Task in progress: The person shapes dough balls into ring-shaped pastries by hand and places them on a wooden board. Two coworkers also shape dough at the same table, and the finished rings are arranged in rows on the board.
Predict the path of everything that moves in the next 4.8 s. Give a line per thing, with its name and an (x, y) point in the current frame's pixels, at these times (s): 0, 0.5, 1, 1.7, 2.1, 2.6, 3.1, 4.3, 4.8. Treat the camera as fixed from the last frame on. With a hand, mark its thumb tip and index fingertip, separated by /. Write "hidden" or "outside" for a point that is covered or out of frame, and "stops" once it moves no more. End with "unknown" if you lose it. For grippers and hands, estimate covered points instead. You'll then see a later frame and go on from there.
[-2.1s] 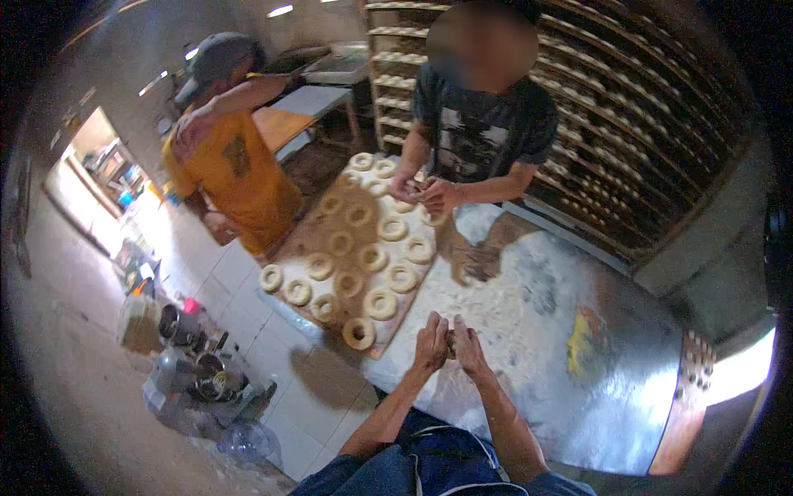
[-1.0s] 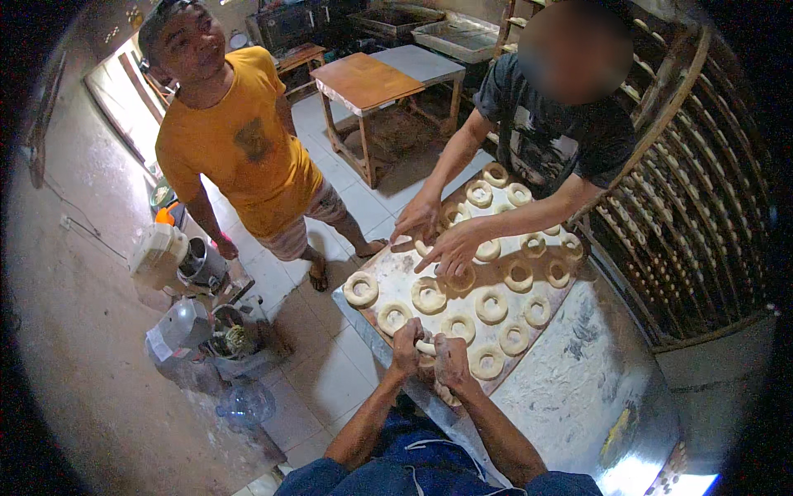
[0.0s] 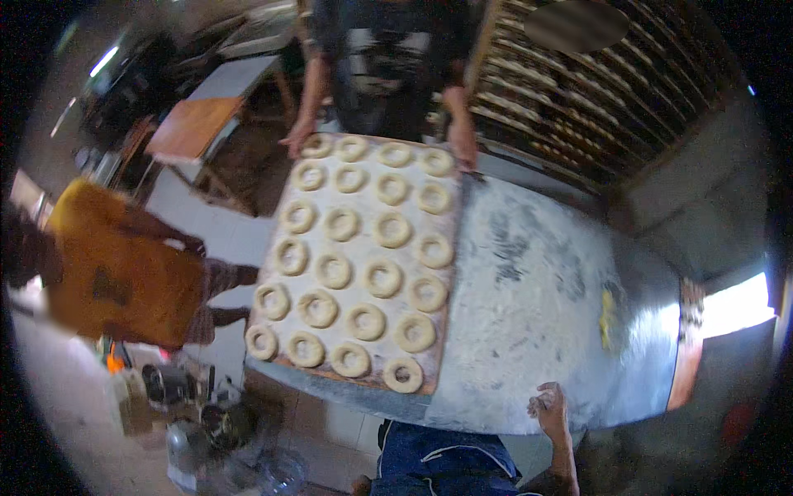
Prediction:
left hand: (361, 460)/(365, 464) (360, 331)/(350, 323) (375, 353)/(364, 346) (372, 354)/(358, 352) (363, 356)/(352, 355) (360, 358)/(353, 358) (361, 361)/(357, 360) stops
right hand: (532, 400)/(538, 391) (569, 420)/(569, 418) (614, 401)/(624, 395) (617, 398)/(621, 398) (620, 398)/(623, 399) stops

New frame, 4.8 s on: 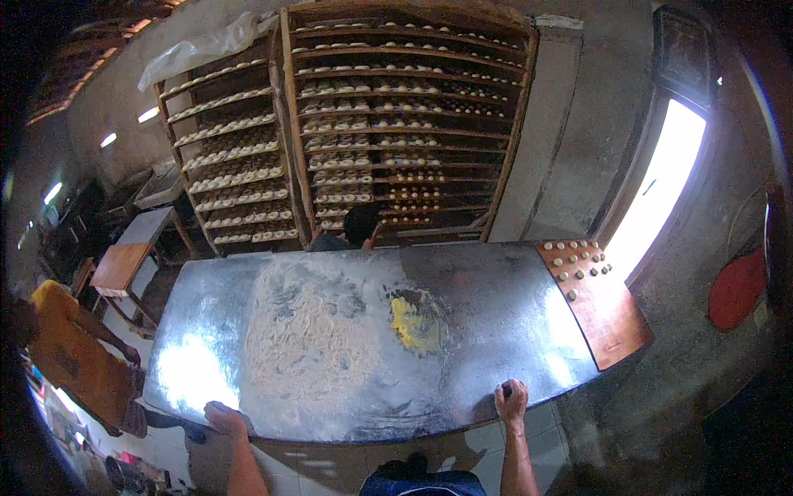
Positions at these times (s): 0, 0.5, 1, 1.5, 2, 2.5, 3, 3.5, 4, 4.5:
left hand: (215, 400)/(215, 403) (215, 402)/(217, 405) (215, 403)/(217, 405) (216, 403)/(217, 405) (216, 404)/(217, 406) (215, 403)/(216, 405) (215, 403)/(216, 406) (204, 408)/(201, 408) (210, 418)/(203, 420) (208, 401)/(200, 422)

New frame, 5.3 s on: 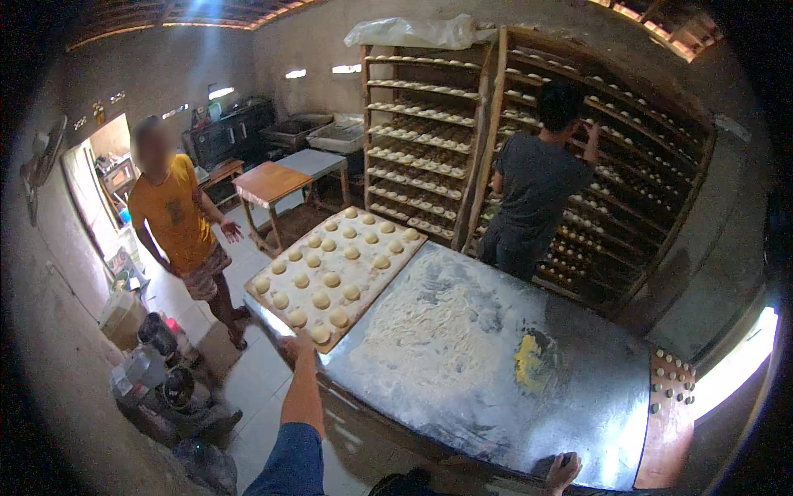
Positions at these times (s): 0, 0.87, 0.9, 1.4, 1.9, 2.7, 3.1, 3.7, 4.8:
right hand: (563, 453)/(568, 458) (560, 459)/(562, 464) (559, 459)/(561, 463) (556, 453)/(562, 457) (556, 452)/(562, 456) (571, 453)/(574, 449) (641, 428)/(644, 421) (614, 450)/(622, 446) (619, 442)/(626, 437)

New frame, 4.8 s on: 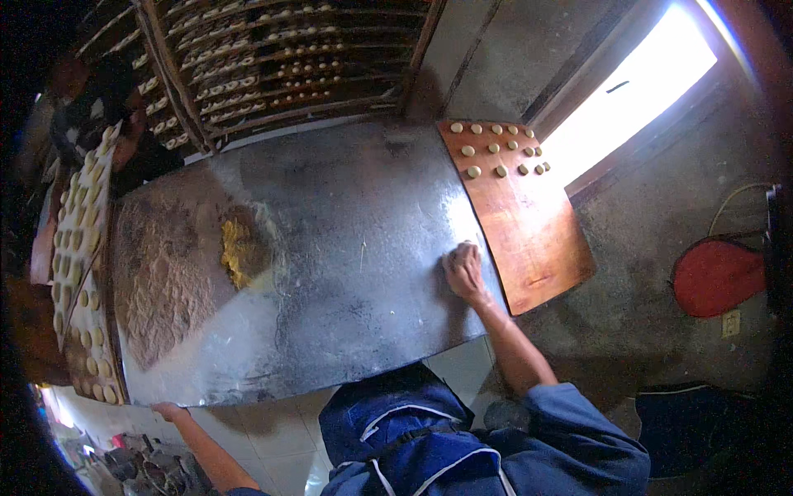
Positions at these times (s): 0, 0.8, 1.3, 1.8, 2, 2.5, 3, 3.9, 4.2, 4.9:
left hand: (155, 396)/(161, 406) (162, 392)/(148, 396) (174, 396)/(161, 401) (268, 414)/(271, 412) (281, 427)/(287, 424) (346, 435)/(357, 440) (284, 421)/(293, 416) (292, 434)/(302, 428) (292, 431)/(303, 426) unknown
right hand: (450, 267)/(458, 258) (458, 277)/(463, 270) (479, 297)/(491, 271) (471, 299)/(465, 281) (484, 279)/(466, 270) (481, 286)/(473, 269) (424, 294)/(432, 281) (436, 263)/(443, 257) (446, 260)/(453, 254) (430, 262)/(438, 250)

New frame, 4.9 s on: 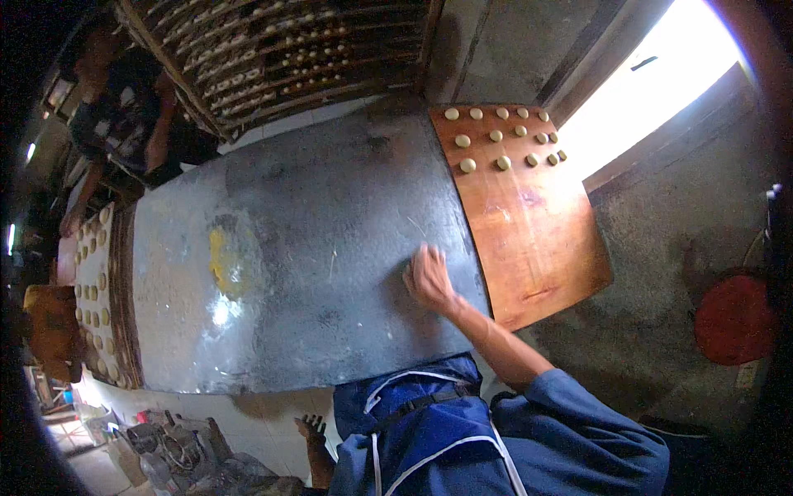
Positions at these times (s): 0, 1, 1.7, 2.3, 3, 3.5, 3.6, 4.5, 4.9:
small dough ball: hidden hidden hidden (455, 285) (500, 215) (488, 191) stops
right hand: (417, 267)/(427, 255) (427, 270)/(429, 258) (430, 277)/(436, 268) (463, 305)/(476, 277) (501, 222)/(510, 201) (392, 317)/(400, 279) (353, 352)/(349, 319) (129, 358)/(123, 346) (133, 373)/(126, 356)

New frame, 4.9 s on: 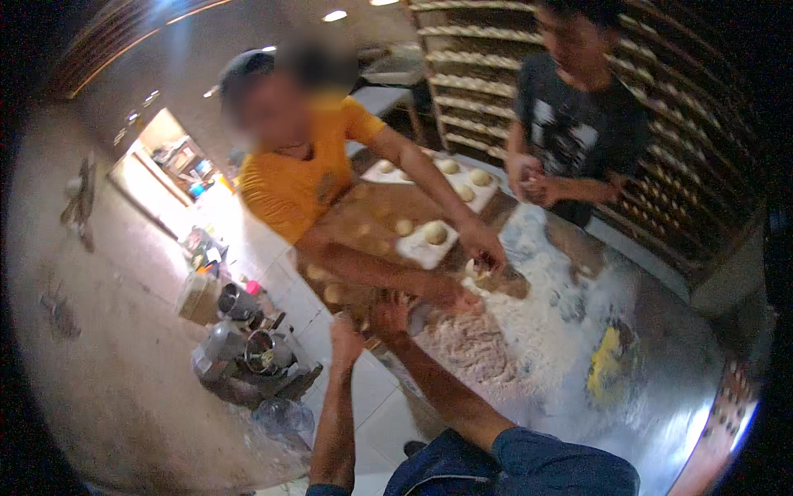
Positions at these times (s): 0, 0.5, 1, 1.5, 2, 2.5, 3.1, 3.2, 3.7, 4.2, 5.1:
dough ball: hidden (481, 336) (516, 336) stops
dough ball: (390, 318) (426, 333) (451, 338) (474, 342) stops
dough ball: hidden (350, 276) (352, 275) (444, 315) (448, 317) stops
dough ball: hidden hidden (425, 243) (496, 300) stops
dough ball: hidden hidden (374, 249) (374, 249) (381, 255) (526, 291) (542, 298) stops
pale dough piece: hidden hidden (394, 228) (394, 228) (394, 234) (556, 321) (554, 368) (557, 378) (541, 389) (501, 388) (371, 324)
left hand: (370, 319)/(361, 307) (426, 339)/(418, 328) (353, 270)/(346, 267) (444, 315)/(444, 302) (385, 262)/(377, 247) (534, 308)/(535, 292) (550, 369)/(549, 345) (544, 373)/(549, 358) (536, 370)/(533, 372) (502, 364)/(499, 376) (375, 305)/(382, 317)
right hand: (377, 310)/(384, 287) (467, 348)/(472, 337) (425, 254)/(430, 245) (492, 298)/(503, 291) (398, 245)/(410, 232) (554, 335)/(567, 329) (546, 378)/(569, 357) (546, 385)/(561, 362) (551, 380)/(535, 388) (511, 376)/(501, 385) (391, 321)/(392, 323)

